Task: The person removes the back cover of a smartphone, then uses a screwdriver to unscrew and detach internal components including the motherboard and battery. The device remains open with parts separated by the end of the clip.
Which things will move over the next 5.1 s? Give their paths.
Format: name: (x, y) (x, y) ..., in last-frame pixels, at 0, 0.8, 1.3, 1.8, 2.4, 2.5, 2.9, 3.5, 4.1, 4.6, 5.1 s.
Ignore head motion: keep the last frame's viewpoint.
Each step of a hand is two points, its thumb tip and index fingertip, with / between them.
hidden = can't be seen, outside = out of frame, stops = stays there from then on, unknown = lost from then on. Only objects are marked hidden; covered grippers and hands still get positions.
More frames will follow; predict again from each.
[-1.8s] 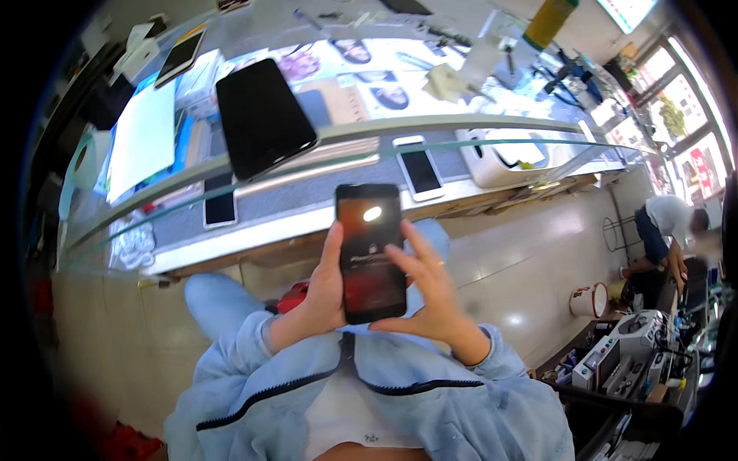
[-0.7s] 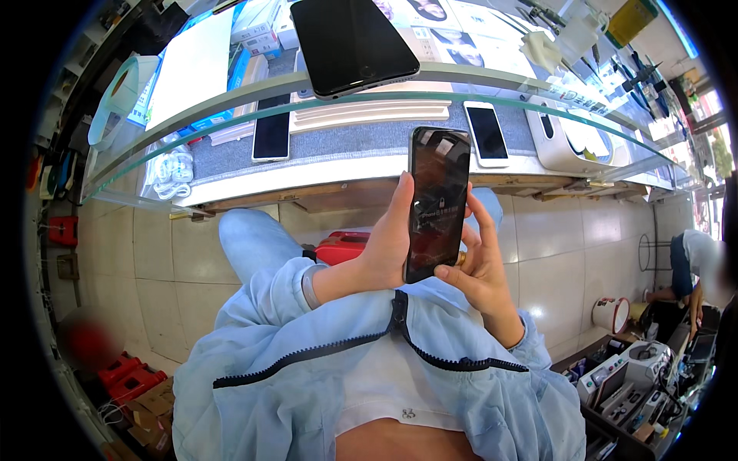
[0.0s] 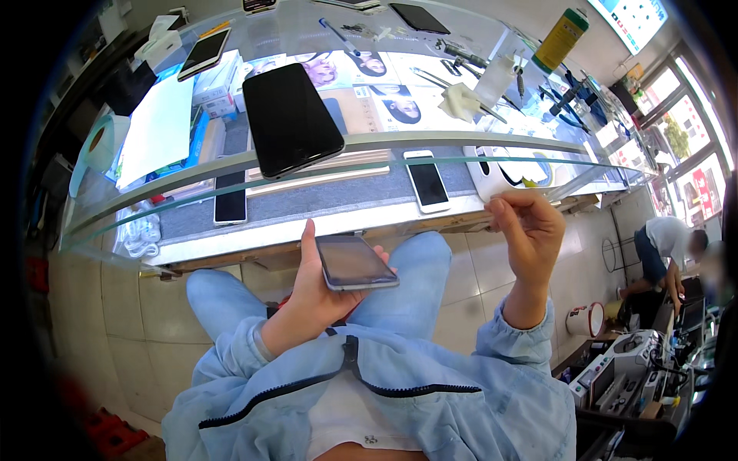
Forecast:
gray smartphone with black front: (355, 263) (366, 250) (327, 264) (340, 267) (336, 265) (333, 262) (325, 268) (289, 266) (291, 262) (286, 264) (272, 267)
small metal razor blade: hidden hidden hidden hidden (357, 89) (358, 138) (367, 261) (347, 299) (338, 300) (327, 297) (342, 307)
left hand: (311, 221)/(365, 234) (314, 227)/(368, 235) (286, 242)/(326, 256) (300, 238)/(353, 261) (295, 236)/(346, 254) (292, 234)/(346, 251) (292, 241)/(333, 253) (314, 277)/(291, 245) (312, 279)/(282, 235) (311, 285)/(273, 234) (289, 292)/(277, 229)
right hand: (486, 220)/(492, 198) (390, 267)/(394, 247) (506, 102)/(514, 98) (429, 68)/(432, 69) (360, 117)/(357, 99) (367, 173)/(371, 137) (385, 264)/(381, 253) (353, 302)/(350, 289) (343, 305)/(341, 292) (333, 300)/(335, 294) (352, 309)/(350, 303)

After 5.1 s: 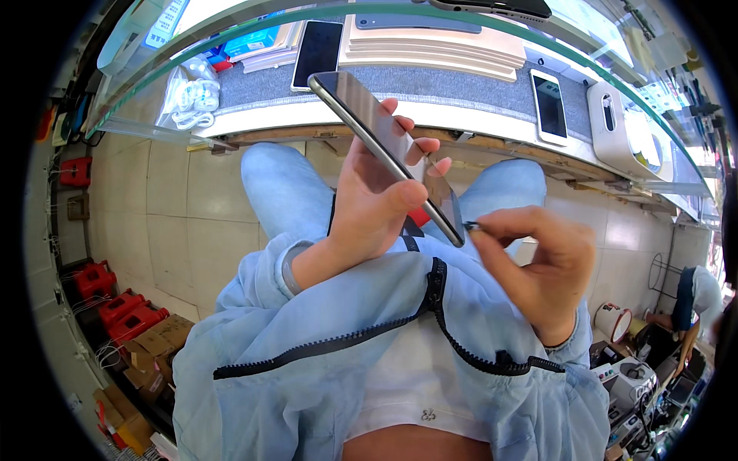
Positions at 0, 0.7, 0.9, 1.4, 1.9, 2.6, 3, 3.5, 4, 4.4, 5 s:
gray smartphone with black front: (386, 148) (386, 151) (380, 149) (383, 151) (390, 153) (393, 155) (396, 156) (406, 163) (400, 158) (412, 165) (403, 156)
small metal razor blade: (472, 226) (467, 247) (465, 244) (452, 231) (450, 218) (448, 203) (448, 206) (445, 200) (444, 190) (443, 182) (444, 184)
left hand: (415, 188)/(396, 102) (411, 186)/(400, 99) (423, 197)/(383, 97) (421, 190)/(387, 111) (421, 170)/(384, 131) (431, 182)/(392, 135) (413, 161)/(380, 130) (429, 173)/(357, 106) (425, 171)/(351, 108) (431, 177)/(362, 102) (425, 168)/(355, 105)
right hand: (482, 233)/(486, 224) (478, 254)/(483, 247) (478, 253)/(482, 247) (464, 240)/(466, 232) (452, 230)/(447, 213) (460, 219)/(457, 206) (459, 221)/(457, 209) (455, 208)/(457, 200) (455, 214)/(453, 204) (449, 190)/(455, 181) (456, 197)/(456, 183)

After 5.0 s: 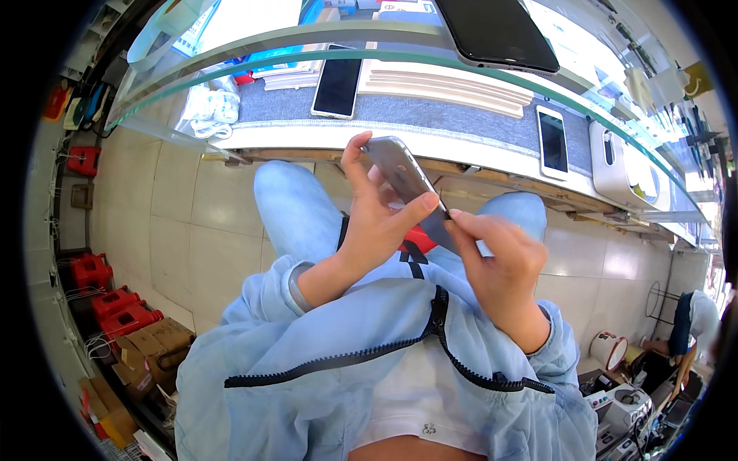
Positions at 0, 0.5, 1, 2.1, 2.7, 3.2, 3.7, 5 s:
gray smartphone with black front: (411, 187) (408, 186) (399, 186) (379, 180) (372, 182) (376, 187) (380, 191) (364, 182)
small metal razor blade: (447, 214) (445, 212) hidden (445, 244) (444, 243) (449, 231) (460, 231) (417, 236)
left hand: (431, 199)/(369, 135) (431, 202)/(369, 135) (413, 191)/(372, 139) (312, 139)/(400, 114) (299, 153)/(389, 113) unknown
right hand: (458, 227)/(459, 215) (454, 223)/(458, 214) (443, 233)/(446, 220) (446, 239)/(452, 242) (444, 240)/(449, 244) (447, 231)/(450, 234) (456, 232)/(458, 234) (415, 217)/(414, 229)

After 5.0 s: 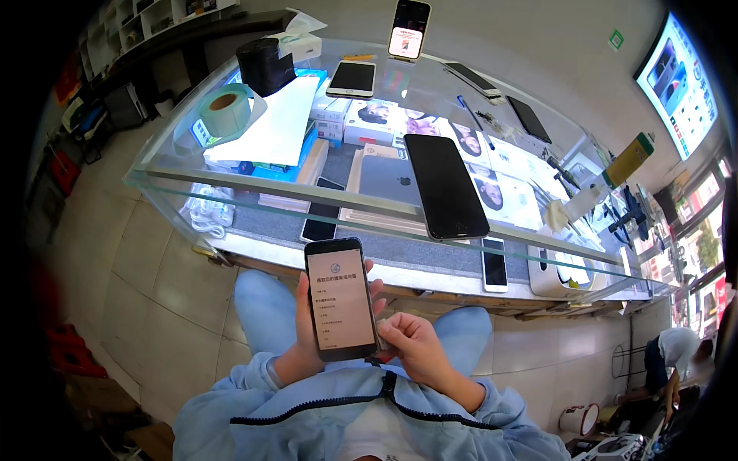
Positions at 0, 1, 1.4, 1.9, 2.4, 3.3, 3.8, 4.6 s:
gray smartphone with black front: (341, 298) (309, 294) (299, 293) (358, 311) (386, 316) (346, 300) (339, 300) (370, 306)
small metal razor blade: (381, 340) hidden hidden (514, 307) (443, 346) (410, 347) (404, 347) (419, 328)
right hand: (380, 326)/(378, 335) (419, 45)/(425, 42) (476, 44)/(483, 39) (513, 312)/(518, 310) (442, 350)/(444, 343) (409, 337)/(412, 342) (402, 344)/(409, 346) (423, 324)/(420, 330)

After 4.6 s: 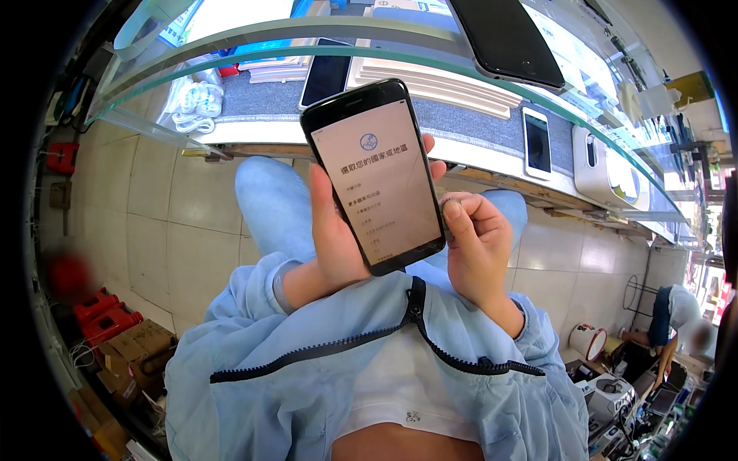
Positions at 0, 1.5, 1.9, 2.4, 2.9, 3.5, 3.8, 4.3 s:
gray smartphone with black front: (376, 177) (411, 182) (412, 179) (418, 184) (414, 181) (420, 188) stops
small metal razor blade: (446, 211) (461, 187) (461, 182) (464, 170) (459, 167) (469, 163) stops
left hand: (299, 163)/(394, 122) (356, 151)/(433, 137) (355, 145)/(431, 135) (367, 152)/(439, 144) (364, 142)/(439, 139) (364, 154)/(435, 152) (367, 158)/(437, 153) (367, 168)/(440, 164)
right hand: (453, 206)/(448, 214) (465, 186)/(456, 198) (461, 182)/(461, 192) (466, 170)/(464, 182) (462, 169)/(458, 184) (473, 167)/(472, 177) stops

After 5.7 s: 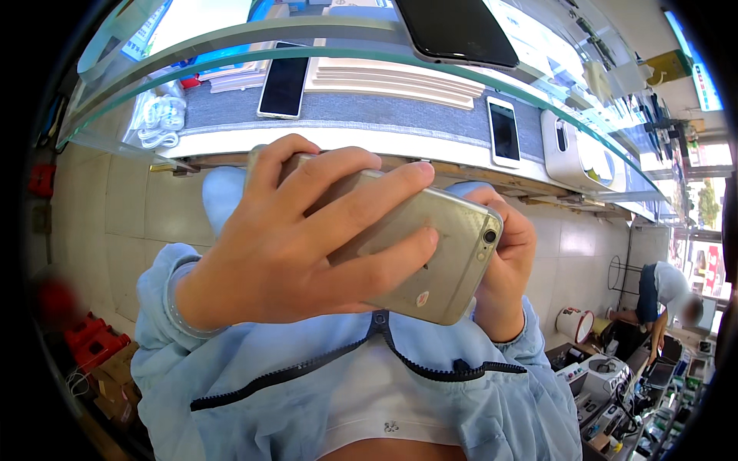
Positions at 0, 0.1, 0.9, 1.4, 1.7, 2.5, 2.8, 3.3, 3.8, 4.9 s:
gray smartphone with black front: (386, 236) (395, 236) (394, 242) (405, 227) (356, 188) (353, 181) (361, 182) (351, 188) (223, 204) outside
small metal razor blade: hidden hidden hidden hidden (431, 203) (375, 160) (376, 161) (369, 171) (266, 129) hidden
left hand: (387, 296)/(407, 238) (395, 299)/(419, 242) (392, 300)/(425, 248) (396, 302)/(416, 191) (317, 146)/(383, 149) (350, 158)/(353, 141) (361, 164)/(358, 142) (348, 174)/(345, 150) (143, 165)/(253, 109) (230, 91)/(344, 97)
right hand: (457, 242)/(461, 238) (461, 253)/(465, 247) (461, 258)/(465, 248) (449, 224)/(460, 200) (431, 213)/(437, 193) (368, 253)/(381, 156) (372, 258)/(381, 156) (380, 263)/(380, 162) (317, 316)/(243, 114) unknown

